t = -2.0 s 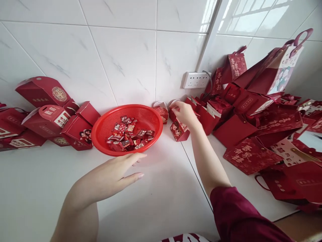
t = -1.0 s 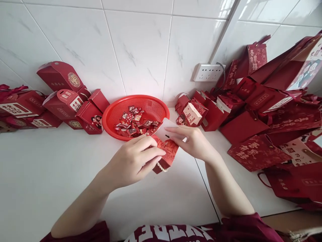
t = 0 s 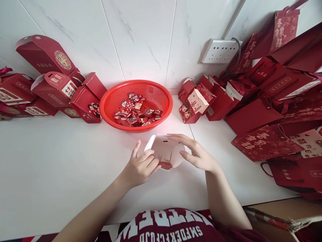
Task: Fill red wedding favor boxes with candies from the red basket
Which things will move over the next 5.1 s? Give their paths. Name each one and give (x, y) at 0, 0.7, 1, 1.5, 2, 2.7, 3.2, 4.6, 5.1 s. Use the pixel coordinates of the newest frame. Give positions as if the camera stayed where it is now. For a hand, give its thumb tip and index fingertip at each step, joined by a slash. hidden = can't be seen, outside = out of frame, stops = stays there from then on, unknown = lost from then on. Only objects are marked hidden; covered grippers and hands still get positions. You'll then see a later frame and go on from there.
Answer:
red patterned favor box with rope handle: (165, 152) (156, 150) (155, 151) (154, 153) (157, 153) (159, 155) (164, 156) (156, 154) (156, 154)
red candy packet with white dots: hidden hidden hidden (127, 107) (127, 107) (127, 107) (127, 107) hidden (130, 94)
left hand: (156, 164)/(157, 165) (151, 161)/(161, 152) (147, 164)/(149, 158) (138, 158)/(141, 163) (147, 164)/(148, 156) (157, 170)/(155, 144) (162, 173)/(153, 153) unknown
right hand: (179, 152)/(168, 139) (168, 157)/(158, 152) (169, 157)/(160, 157) (170, 162)/(160, 160) (168, 166)/(158, 153) (168, 162)/(172, 165) (168, 178)/(167, 139) (182, 137)/(177, 133) (181, 137)/(177, 133)

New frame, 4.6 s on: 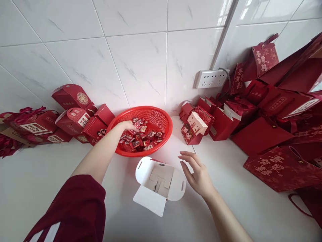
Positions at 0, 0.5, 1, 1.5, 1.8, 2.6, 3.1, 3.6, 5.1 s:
red patterned favor box with rope handle: (159, 182) (159, 182) (159, 182) (163, 181) (159, 179) (151, 183) (151, 182) hidden (154, 183)
red candy packet with white dots: hidden (135, 120) (153, 189) (147, 180) stops
small dark red wrapped candy: hidden hidden hidden hidden hidden (148, 125) (152, 126) (146, 188) (146, 188)
right hand: (184, 164)/(179, 158) (184, 163)/(179, 159) (184, 165)/(179, 161) (171, 140)/(166, 138) (149, 122)/(147, 121) (146, 128)/(147, 126) (148, 131)/(143, 127) (152, 165)/(141, 159) (146, 148)/(143, 150)

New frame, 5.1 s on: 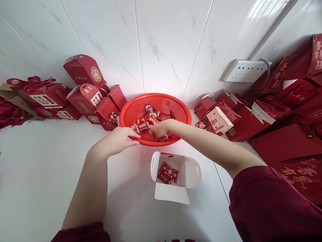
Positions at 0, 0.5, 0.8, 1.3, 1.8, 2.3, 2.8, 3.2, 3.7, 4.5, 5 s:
red patterned favor box with rope handle: (173, 175) (173, 175) (173, 175) (173, 175) (173, 175) (173, 175) (174, 171) (176, 167) (168, 181) (175, 171) (175, 171)
red candy packet with white label: hidden hidden hidden hidden hidden (154, 117) (202, 135) (197, 139) (200, 137) (189, 145) (185, 146)
left hand: (141, 140)/(141, 139) (140, 140)/(141, 139) (140, 140)/(141, 139) (139, 141)/(139, 139) (141, 142)/(140, 140) (147, 140)/(147, 136) (164, 149)/(172, 154) (158, 143)/(169, 145) (160, 149)/(163, 148) (168, 159)/(174, 163) (165, 156)/(178, 151)
right hand: (159, 136)/(156, 138) (163, 136)/(155, 130) (157, 116)/(155, 115) (146, 133)/(145, 130) unknown

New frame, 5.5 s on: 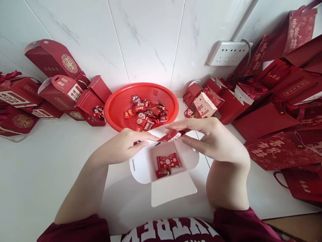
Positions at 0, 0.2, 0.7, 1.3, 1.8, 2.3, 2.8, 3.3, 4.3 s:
red patterned favor box with rope handle: (165, 163) (164, 163) (161, 163) (154, 163) (162, 159) (160, 158) (161, 159) (160, 162) (159, 175)
red candy packet with white label: (173, 136) (173, 146) (166, 152) (159, 160) (159, 160) hidden hidden hidden hidden
left hand: (147, 142)/(158, 142) (145, 142)/(157, 141) (143, 142)/(156, 145) (146, 142)/(158, 133) (148, 142)/(155, 133) (154, 173)/(159, 161) (153, 156)/(161, 142) (156, 173)/(166, 146) (159, 187)/(163, 163)
right hand: (183, 137)/(167, 129) (182, 137)/(174, 144) (178, 145)/(170, 150) (171, 140)/(165, 139) (202, 140)/(198, 141) (169, 184)/(166, 162) (168, 165)/(178, 137) (170, 166)/(162, 159) (176, 164)/(170, 161)

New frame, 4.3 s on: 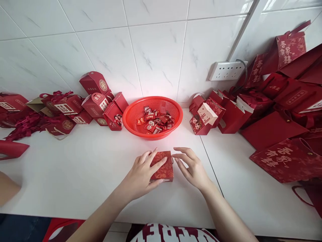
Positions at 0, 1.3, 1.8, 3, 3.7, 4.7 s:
red patterned favor box with rope handle: (162, 166) (98, 129) (99, 126) (100, 122) stops
cream and red favor box with cartoon couple: (203, 119) (203, 119) (203, 119) (203, 119) (203, 119) (172, 150)
left hand: (162, 179)/(167, 159) (102, 125)/(92, 123) (103, 123)/(94, 121) (117, 110)/(105, 105) (150, 126)/(151, 123) (169, 143)/(180, 139)
right hand: (178, 160)/(172, 157) (176, 162)/(170, 160) (175, 161)/(169, 159) (196, 140)/(191, 138) (268, 115)/(263, 115) (183, 132)/(186, 138)

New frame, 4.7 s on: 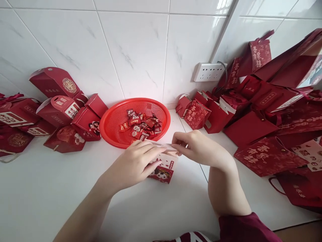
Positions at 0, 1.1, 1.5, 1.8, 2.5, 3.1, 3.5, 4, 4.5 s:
cream and red favor box with cartoon couple: (163, 165) (157, 161) (159, 162) (158, 160) (148, 166) stops
small red wrapped candy: hidden hidden hidden hidden hidden (132, 114) (133, 118) (137, 106) (150, 152)
left hand: (160, 161)/(172, 154) (153, 179)/(165, 181) (150, 181)/(158, 178) (147, 172)/(155, 161) (123, 134)/(126, 131) (138, 113)/(136, 111) (136, 126)/(136, 118) (140, 113)/(139, 110) (147, 159)/(142, 163)
right hand: (175, 145)/(178, 151) (165, 169)/(165, 175) (175, 157)/(183, 165) (169, 157)/(177, 164) (164, 154)/(161, 156) (184, 143)/(178, 143) (189, 135)/(185, 136) (176, 137)/(171, 136) (160, 151)/(158, 152)

